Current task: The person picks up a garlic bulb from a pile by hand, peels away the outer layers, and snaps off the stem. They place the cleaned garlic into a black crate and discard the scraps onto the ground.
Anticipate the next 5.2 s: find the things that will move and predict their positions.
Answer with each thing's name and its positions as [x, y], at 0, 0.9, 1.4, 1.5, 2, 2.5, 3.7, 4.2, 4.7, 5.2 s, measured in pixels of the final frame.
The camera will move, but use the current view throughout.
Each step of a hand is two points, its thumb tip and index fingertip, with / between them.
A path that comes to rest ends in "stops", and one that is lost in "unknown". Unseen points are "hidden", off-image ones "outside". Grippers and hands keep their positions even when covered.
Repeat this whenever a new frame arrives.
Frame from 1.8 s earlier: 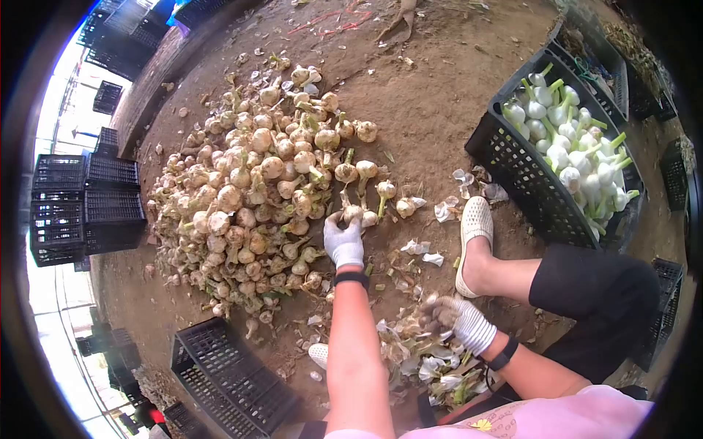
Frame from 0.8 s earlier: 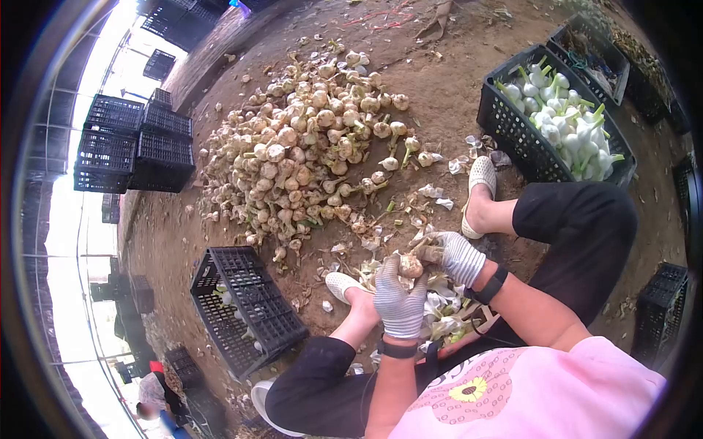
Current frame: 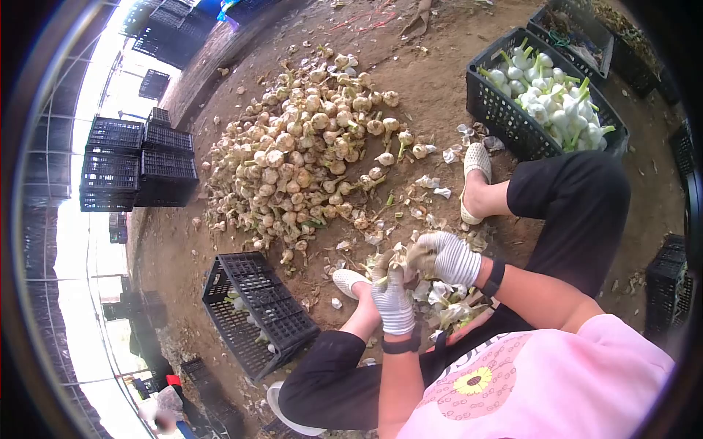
garlic bulb with long green stem: [405, 138] [405, 138] [405, 138] [405, 138] [405, 138] [405, 138] [380, 166] [376, 263] [382, 271] [388, 274]
left hand: [402, 264]/[392, 253] [400, 273]/[395, 270] [368, 282]/[367, 276] [338, 290]/[339, 286] [403, 268]/[394, 267] [362, 289]/[360, 283] [398, 244]/[383, 234] [394, 268]/[364, 255] [394, 275]/[370, 260] [404, 277]/[378, 263]
right hand: [413, 265]/[410, 259] [413, 279]/[406, 255] [414, 275]/[400, 264] [415, 269]/[399, 263] [407, 269]/[398, 252] [420, 278]/[399, 272] [386, 166]/[381, 160] [384, 252]/[381, 239] [395, 259]/[390, 255] [401, 264]/[396, 255]

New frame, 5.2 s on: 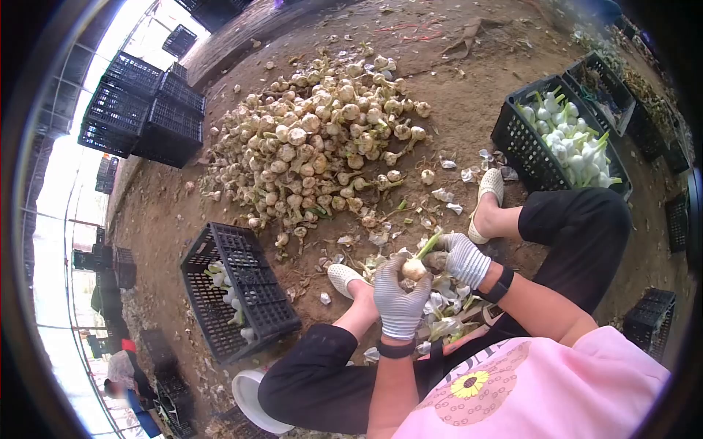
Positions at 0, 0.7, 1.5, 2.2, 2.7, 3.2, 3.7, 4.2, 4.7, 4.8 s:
garlic bulb with long green stem: [413, 269] [409, 267] [429, 264] [437, 242] hidden hidden hidden hidden hidden hidden
garlic bulb with brown stem: [355, 204] [355, 204] [355, 204] [355, 204] [355, 204] [368, 207] [427, 261] [429, 267] stops
left hand: [426, 275]/[405, 256] [381, 260]/[398, 249] [417, 270]/[411, 267] [413, 283]/[407, 283] [371, 232]/[355, 231] [378, 203]/[374, 202] [443, 270]/[416, 247] [437, 276]/[421, 255] stops
right hand: [424, 261]/[420, 252] [439, 238]/[435, 232] [433, 277]/[425, 256] [450, 254]/[439, 251] [453, 222]/[440, 223] [435, 236]/[434, 224] [439, 248]/[436, 242] [435, 251]/[431, 245] [435, 250]/[429, 248] [435, 251]/[429, 251]

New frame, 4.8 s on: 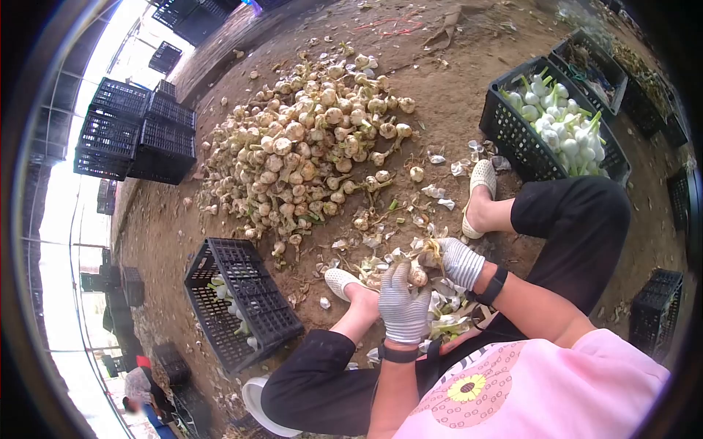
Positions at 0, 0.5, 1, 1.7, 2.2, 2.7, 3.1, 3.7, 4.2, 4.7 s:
garlic bulb with brown stem: [417, 274] [403, 278] [404, 264] [419, 261] [418, 274] [422, 270] [419, 276] [422, 278] [587, 113] hidden
left hand: [427, 284]/[406, 263] [391, 273]/[398, 265] [398, 261]/[401, 254] [414, 281]/[384, 260] [379, 283]/[379, 280] [379, 282]/[380, 280] [398, 279]/[393, 275] [343, 285]/[338, 280] [409, 271]/[399, 259] [415, 270]/[408, 260]
right hand: [420, 254]/[414, 255] [420, 273]/[413, 265] [412, 264]/[405, 259] [422, 273]/[413, 251] [423, 283]/[411, 266] [425, 281]/[416, 260] [423, 286]/[416, 263] [433, 295]/[410, 279] [449, 170]/[440, 166] [426, 173]/[426, 173]

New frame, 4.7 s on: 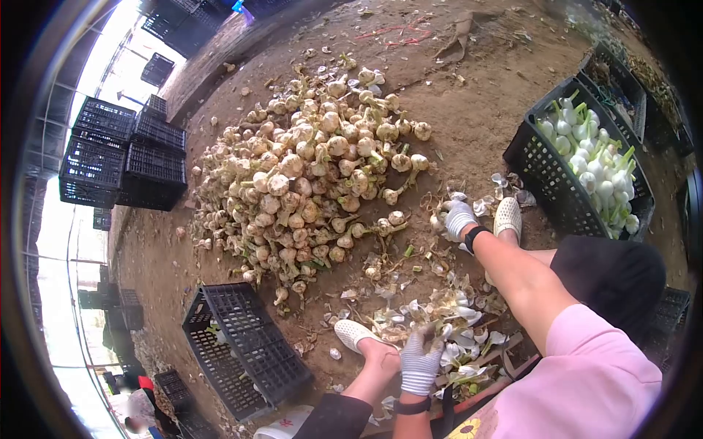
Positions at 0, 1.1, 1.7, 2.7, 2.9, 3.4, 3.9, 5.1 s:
round tan garlic bulb: [447, 209] [432, 358] [427, 363] [437, 358] [442, 356] [443, 356] [455, 372] hidden
left hand: [440, 339]/[431, 327] [438, 363]/[426, 353] [430, 381]/[413, 348] [426, 371]/[413, 363] [433, 370]/[427, 364] [420, 371]/[418, 360] [363, 393]/[365, 376] [399, 236]/[374, 215]
right hand: [444, 211]/[444, 210] [438, 339]/[435, 330] [442, 364]/[438, 358] [441, 370]/[438, 348] [444, 366]/[444, 346] [459, 372]/[435, 344] [474, 367]/[435, 356] [461, 291]/[453, 290]

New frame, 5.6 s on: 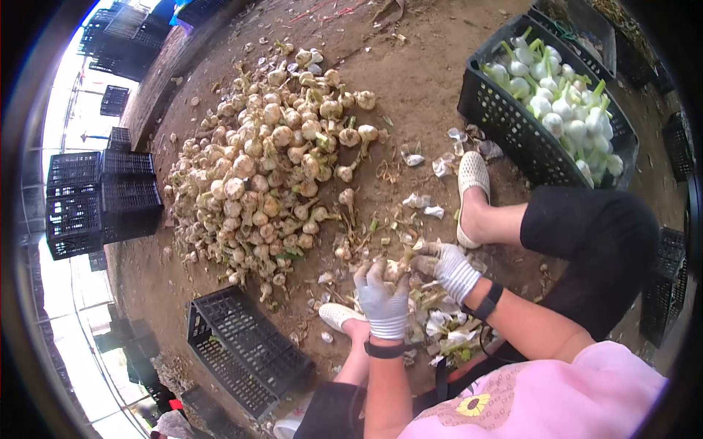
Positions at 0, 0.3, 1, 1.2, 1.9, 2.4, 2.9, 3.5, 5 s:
tan garlic bulb with short stem: [391, 270] [390, 302] [405, 316] [405, 315] [396, 311] [400, 312] [405, 321] [401, 314] [409, 330]
left hand: [403, 274]/[382, 263] [403, 318]/[383, 313] [427, 335]/[390, 328] [421, 336]/[389, 330] [400, 327]/[397, 313] [377, 416]/[371, 348] [387, 353]/[385, 351] [391, 358]/[373, 353] [432, 351]/[391, 349]
right hand: [413, 262]/[410, 253] [405, 304]/[400, 296] [403, 321]/[403, 312] [409, 322]/[404, 314] [411, 329]/[403, 321] [410, 347]/[394, 325] [411, 354]/[400, 331] [409, 346]/[397, 318] [409, 343]/[407, 331]

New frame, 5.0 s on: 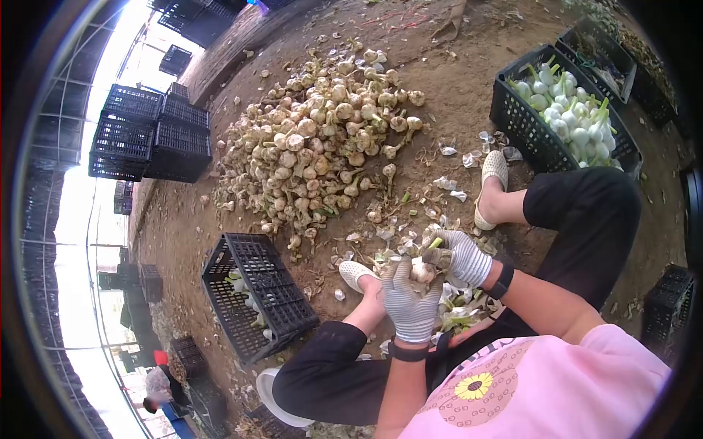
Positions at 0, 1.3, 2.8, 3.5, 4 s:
tan garlic bulb with short stem: [422, 271] [417, 274] [408, 276] [408, 263] [413, 289]
left hand: [441, 276]/[408, 259] [434, 277]/[402, 265] [411, 281]/[394, 266] [410, 277]/[392, 256] [398, 296]/[405, 268]
right hand: [423, 258]/[423, 253] [427, 263]/[423, 262] [427, 263]/[418, 257] [425, 279]/[416, 265] [432, 310]/[420, 298]

